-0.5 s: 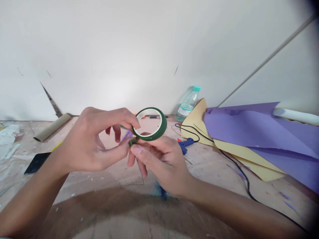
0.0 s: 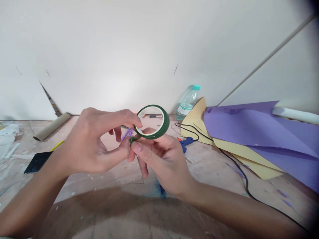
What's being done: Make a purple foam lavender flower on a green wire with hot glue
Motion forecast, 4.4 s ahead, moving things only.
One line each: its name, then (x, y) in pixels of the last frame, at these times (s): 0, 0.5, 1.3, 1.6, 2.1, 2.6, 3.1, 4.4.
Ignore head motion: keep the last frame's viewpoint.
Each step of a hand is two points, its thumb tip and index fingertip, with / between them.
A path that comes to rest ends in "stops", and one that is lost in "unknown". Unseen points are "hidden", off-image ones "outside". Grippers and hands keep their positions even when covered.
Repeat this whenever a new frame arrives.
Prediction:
green floral tape roll: (152, 121) (156, 125) (162, 141) (161, 140) (165, 138) (167, 140) (154, 123) (148, 148)
purple foam lavender on green wire: (130, 135) (130, 135) (133, 140) (133, 135) (136, 137) (142, 137) (132, 134) (145, 121)
left hand: (126, 133)/(143, 132) (123, 135)/(148, 134) (128, 136)/(155, 137) (128, 135)/(149, 130) (132, 137)/(136, 143) (137, 136)/(137, 139) (129, 120)/(128, 126) (141, 126)/(141, 133)
right hand: (127, 146)/(132, 149) (128, 145)/(133, 151) (129, 147)/(137, 148) (126, 149)/(140, 151) (133, 143)/(143, 151) (131, 145)/(146, 152) (147, 131)/(154, 112) (149, 132)/(155, 141)

